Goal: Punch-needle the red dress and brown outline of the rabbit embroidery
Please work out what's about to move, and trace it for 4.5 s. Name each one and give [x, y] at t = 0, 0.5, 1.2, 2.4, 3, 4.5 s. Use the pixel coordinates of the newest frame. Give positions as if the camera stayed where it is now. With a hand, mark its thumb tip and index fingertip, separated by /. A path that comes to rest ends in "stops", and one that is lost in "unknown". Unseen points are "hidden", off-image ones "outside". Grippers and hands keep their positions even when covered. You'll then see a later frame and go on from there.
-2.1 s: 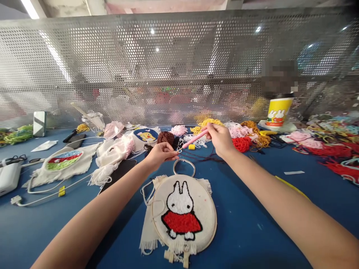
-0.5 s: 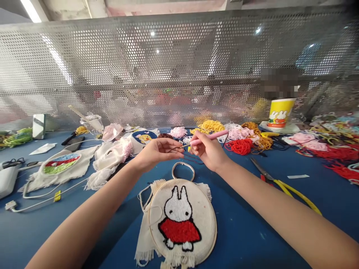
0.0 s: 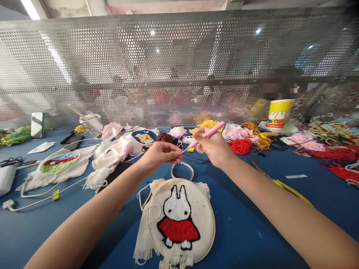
left hand: [183, 153]/[181, 154] [181, 152]/[179, 154] [182, 155]/[183, 158] [185, 159]/[187, 162] [188, 161]/[184, 164] [175, 148]/[177, 148]
right hand: [194, 131]/[197, 135] [221, 110]/[209, 124] [221, 110]/[214, 120] [227, 109]/[219, 116] [228, 106]/[223, 117] [228, 105]/[225, 117]

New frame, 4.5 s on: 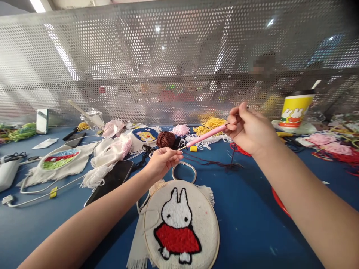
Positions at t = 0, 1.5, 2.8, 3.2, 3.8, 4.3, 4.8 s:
pink punch needle: [206, 135] [202, 139] [205, 148] [193, 143] [205, 145] [207, 145] [213, 147]
left hand: [176, 147]/[179, 147] [184, 159]/[187, 156] [181, 155]/[184, 153] [170, 147]/[173, 147] [179, 153]/[182, 150] [181, 154]/[185, 152] [177, 158]/[180, 156]
right hand: [239, 98]/[234, 113] [220, 120]/[219, 128] [191, 155]/[186, 159] unknown

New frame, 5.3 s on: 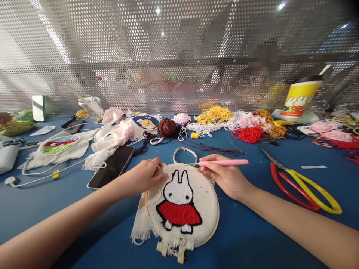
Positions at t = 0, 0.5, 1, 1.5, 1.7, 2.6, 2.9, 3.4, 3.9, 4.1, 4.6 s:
pink punch needle: [223, 163] [228, 173] [234, 177] [229, 202] [223, 204] [217, 206] [214, 209] [213, 213] [225, 203] [221, 182] [226, 144]
embroidery hoop with rabbit design: [181, 206] [173, 223] [173, 204] [179, 215] [181, 215] [181, 215] [181, 215] [181, 215] [181, 206] [181, 188] [181, 153]
left hand: [168, 174]/[164, 173] [172, 175]/[179, 173] [179, 160]/[176, 168] [168, 171]/[165, 184] [171, 173]/[170, 186] [171, 172]/[169, 187] [171, 174]/[170, 186] [170, 174]/[169, 186] [168, 167]/[163, 182] [167, 155]/[158, 168] [169, 131]/[161, 139]
right hand: [205, 162]/[203, 161] [211, 179]/[213, 181] [208, 185]/[208, 179] [208, 193]/[204, 187] [207, 197]/[202, 193] [206, 196]/[199, 199] [204, 196]/[196, 200] [202, 196]/[199, 205] [201, 185]/[198, 187] [192, 163]/[200, 169] [192, 127]/[201, 137]

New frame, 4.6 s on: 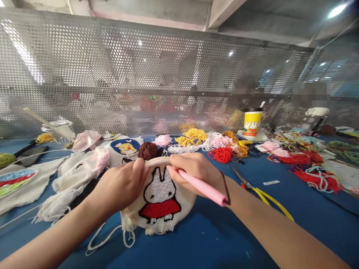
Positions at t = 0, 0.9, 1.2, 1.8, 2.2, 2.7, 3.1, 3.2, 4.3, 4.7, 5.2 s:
pink punch needle: [201, 187] [193, 190] [182, 182] [180, 190] [177, 193] [187, 191] [163, 215] [170, 214] [181, 221] [182, 222] [179, 223]
embroidery hoop with rabbit design: [161, 196] [160, 196] [158, 194] [154, 198] [154, 202] [154, 207] stops
left hand: [149, 170]/[141, 178] [147, 170]/[138, 178] [145, 167]/[137, 173] [159, 165]/[164, 158] [161, 166]/[163, 164] [161, 168]/[159, 168] [157, 168]/[156, 167] stops
right hand: [170, 168]/[178, 179] [171, 172]/[175, 178] [168, 171]/[166, 173] [165, 176]/[166, 179] [164, 178]/[164, 181] [168, 177]/[169, 183] [157, 190]/[158, 187] [156, 190]/[157, 186] [166, 190]/[165, 200] [165, 191]/[163, 198] [163, 191]/[163, 197]

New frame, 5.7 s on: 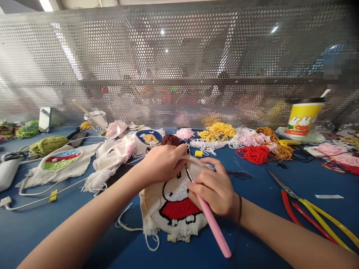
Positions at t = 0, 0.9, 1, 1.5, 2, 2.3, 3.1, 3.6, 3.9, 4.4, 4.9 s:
pink punch needle: [211, 221] [233, 202] [245, 212] [243, 212] [231, 208] [229, 206] [231, 223] [236, 219] [239, 211] [243, 213] [234, 210]
embroidery hoop with rabbit design: [178, 197] [181, 199] [182, 201] [182, 203] [184, 206] [184, 204] [181, 201] [180, 200] [181, 200] [182, 203] [184, 206]
left hand: [184, 160]/[183, 158] [187, 162]/[183, 161] [188, 163]/[185, 163] [186, 164]/[186, 163] [190, 165]/[188, 165] [189, 165]/[186, 165] [188, 163]/[185, 160] [186, 161]/[183, 160] [186, 162]/[182, 160] [189, 164]/[185, 162] [189, 165]/[186, 166]
right hand: [191, 185]/[191, 191] [194, 180]/[206, 184] [199, 189]/[209, 188] [208, 192]/[221, 202] [208, 187]/[211, 198] [208, 188]/[207, 194] [201, 188]/[198, 192] [205, 185]/[206, 192] [206, 184]/[207, 190] [206, 185]/[209, 191] [207, 188]/[206, 195]

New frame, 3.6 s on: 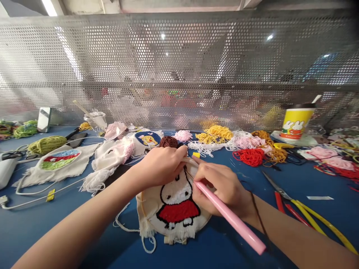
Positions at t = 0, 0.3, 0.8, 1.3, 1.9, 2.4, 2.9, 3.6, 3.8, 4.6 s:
pink punch needle: [228, 215] [231, 208] [234, 210] [227, 208] [221, 213] [219, 228] [282, 268] [278, 266] [269, 265] [262, 246]
embroidery hoop with rabbit design: [177, 199] [177, 199] [178, 202] [180, 205] [182, 210] [189, 238] [190, 240] [190, 242] stops
left hand: [183, 162]/[180, 161] [183, 162]/[179, 160] [185, 165]/[182, 163] [185, 165]/[182, 166] [189, 164]/[188, 158] [163, 211]/[170, 203] [162, 215]/[169, 211] [164, 221]/[168, 216] [165, 222]/[168, 216] [166, 222]/[169, 214]
right hand: [200, 184]/[201, 191] [202, 184]/[202, 188] [201, 184]/[204, 190] [202, 187]/[201, 193] [199, 189]/[194, 189] [201, 207]/[198, 209] [224, 231]/[225, 231] [222, 226]/[221, 230] [218, 221]/[216, 232] [213, 225]/[210, 220]

